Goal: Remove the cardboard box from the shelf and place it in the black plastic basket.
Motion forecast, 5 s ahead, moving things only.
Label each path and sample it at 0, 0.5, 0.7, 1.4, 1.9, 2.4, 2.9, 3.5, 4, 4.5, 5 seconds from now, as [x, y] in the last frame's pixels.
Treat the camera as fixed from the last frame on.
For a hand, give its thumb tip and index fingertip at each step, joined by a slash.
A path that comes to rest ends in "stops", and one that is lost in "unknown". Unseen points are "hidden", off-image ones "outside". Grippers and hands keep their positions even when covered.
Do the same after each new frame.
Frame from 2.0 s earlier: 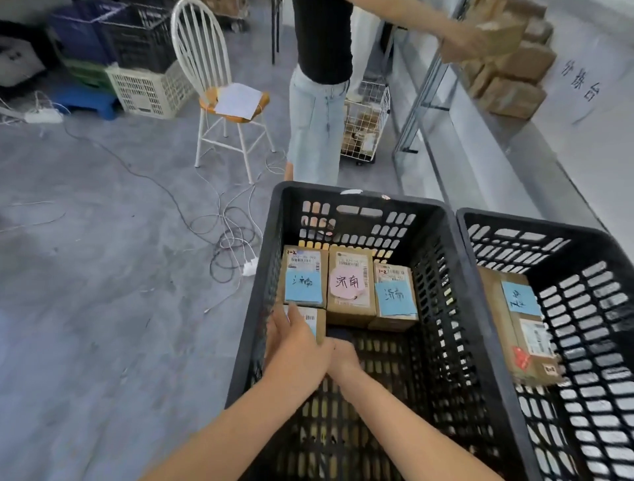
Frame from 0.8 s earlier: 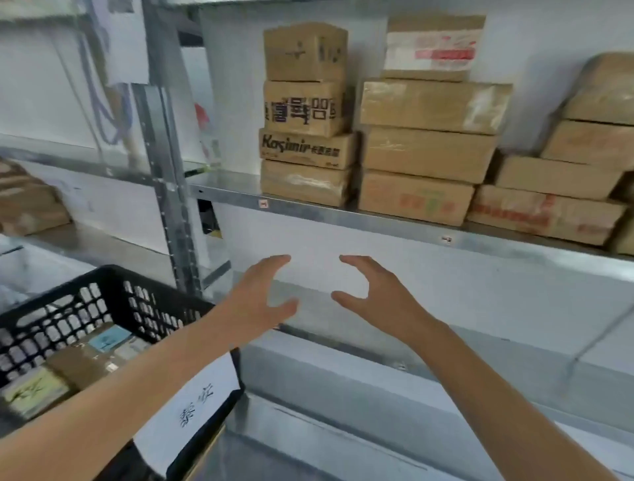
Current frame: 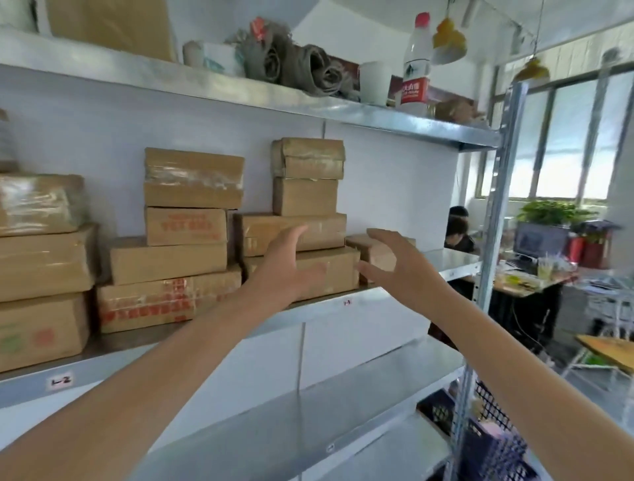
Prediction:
wide cardboard box with yellow note: [376, 253] [376, 253] [376, 253] [391, 249] [422, 255] [334, 415] outside outside outside hidden hidden
left hand: [329, 260]/[310, 220] [359, 243]/[351, 219] [378, 245]/[367, 226] [385, 230]/[366, 237] [401, 254]/[387, 246] outside/[306, 477] outside unknown
right hand: [358, 262]/[367, 231] [370, 237]/[377, 220] [393, 233]/[397, 221] [402, 232]/[399, 246] [446, 239]/[433, 244] [377, 367]/[347, 347] [191, 439]/[170, 457] outside outside unknown

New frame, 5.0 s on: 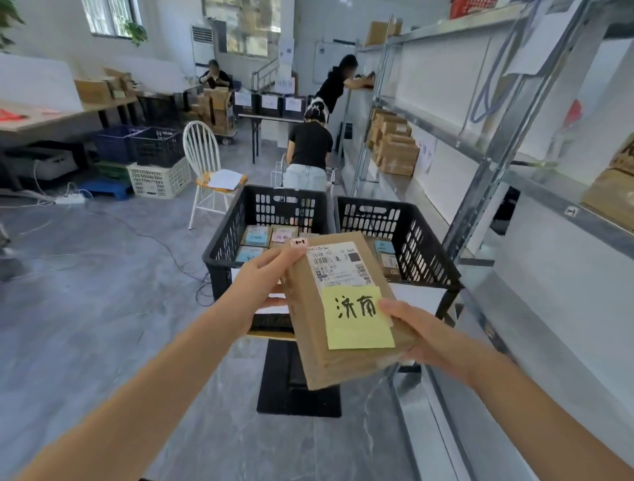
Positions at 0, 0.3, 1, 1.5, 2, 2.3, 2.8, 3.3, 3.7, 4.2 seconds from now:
wide cardboard box with yellow note: [344, 307] [347, 229] [296, 215] [292, 245] [294, 251] [291, 255] stops
left hand: [306, 249]/[308, 253] [288, 209]/[289, 215] [264, 205]/[266, 215] [267, 241]/[265, 249] [265, 249]/[265, 250] [258, 243]/[258, 242] [274, 227]/[274, 225] [275, 199]/[276, 185] [357, 204]/[362, 187] outside
right hand: [375, 297]/[355, 304] [370, 227]/[358, 230] [305, 206]/[301, 213] [274, 247]/[284, 225] [288, 269]/[281, 232] [283, 270]/[278, 239] [291, 232]/[296, 219] [303, 200]/[306, 185] [379, 212]/[394, 189] outside

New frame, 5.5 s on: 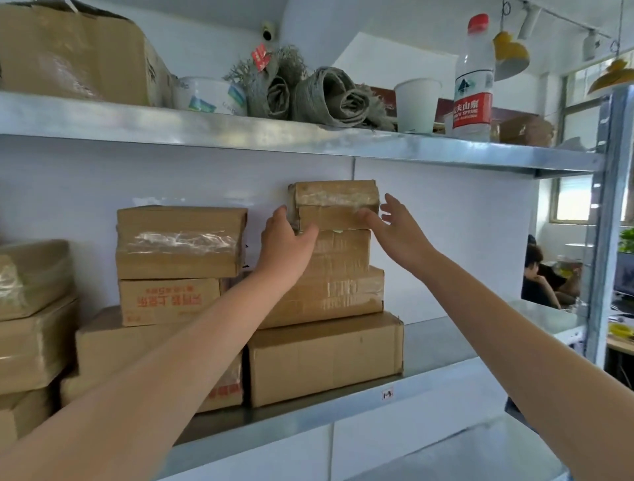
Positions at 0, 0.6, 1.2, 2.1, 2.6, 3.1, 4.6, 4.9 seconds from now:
taped cardboard box with green note: [335, 205] [388, 200] outside hidden hidden hidden hidden hidden
left hand: [314, 220]/[288, 203] [318, 205]/[329, 221] outside unknown
right hand: [358, 206]/[382, 195] [408, 201]/[398, 193] outside/[208, 457] unknown

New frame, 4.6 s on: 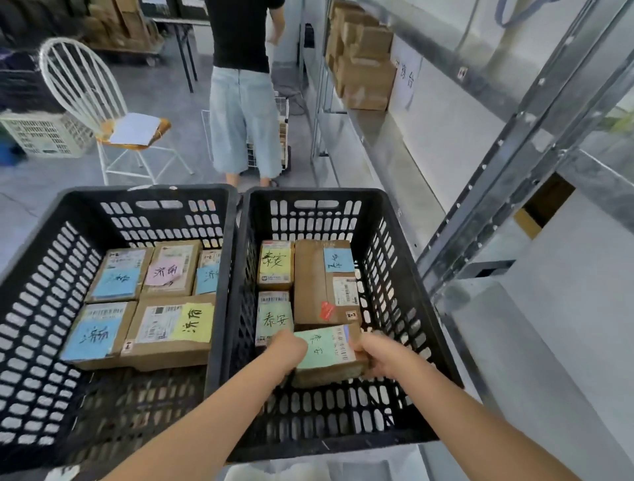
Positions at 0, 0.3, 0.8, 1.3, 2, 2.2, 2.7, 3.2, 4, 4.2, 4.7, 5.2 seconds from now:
taped cardboard box with green note: [328, 354] [328, 339] [345, 347] stops
left hand: [295, 342]/[292, 344] [297, 338]/[296, 343] [307, 299]/[305, 287] [310, 252]/[313, 214] unknown
right hand: [351, 347]/[345, 344] [345, 335]/[348, 336] [357, 305]/[363, 299] [381, 266]/[381, 242] unknown

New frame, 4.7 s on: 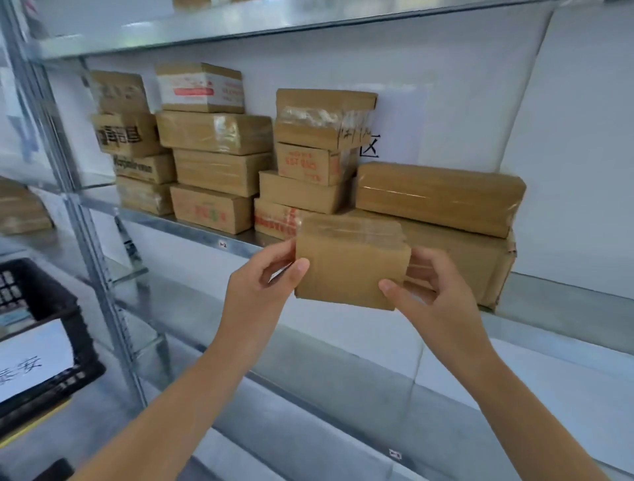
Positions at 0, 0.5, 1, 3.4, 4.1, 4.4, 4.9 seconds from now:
small cardboard box with yellow note: [351, 261] [160, 287] outside outside outside outside outside
left hand: [305, 260]/[304, 242] [112, 305]/[113, 285] outside outside outside outside outside
right hand: [379, 284]/[395, 251] [177, 294]/[205, 277] [23, 349]/[43, 299] [9, 325]/[1, 306] [1, 376]/outside outside outside

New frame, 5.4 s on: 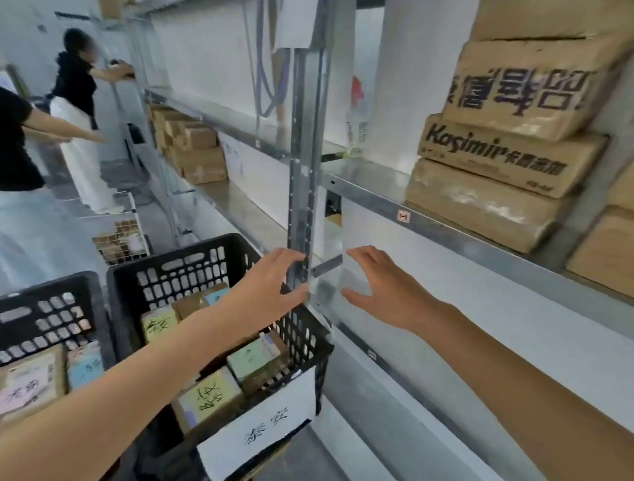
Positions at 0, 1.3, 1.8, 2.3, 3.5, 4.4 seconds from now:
long cardboard box with blue note: hidden hidden hidden hidden outside [344, 480]

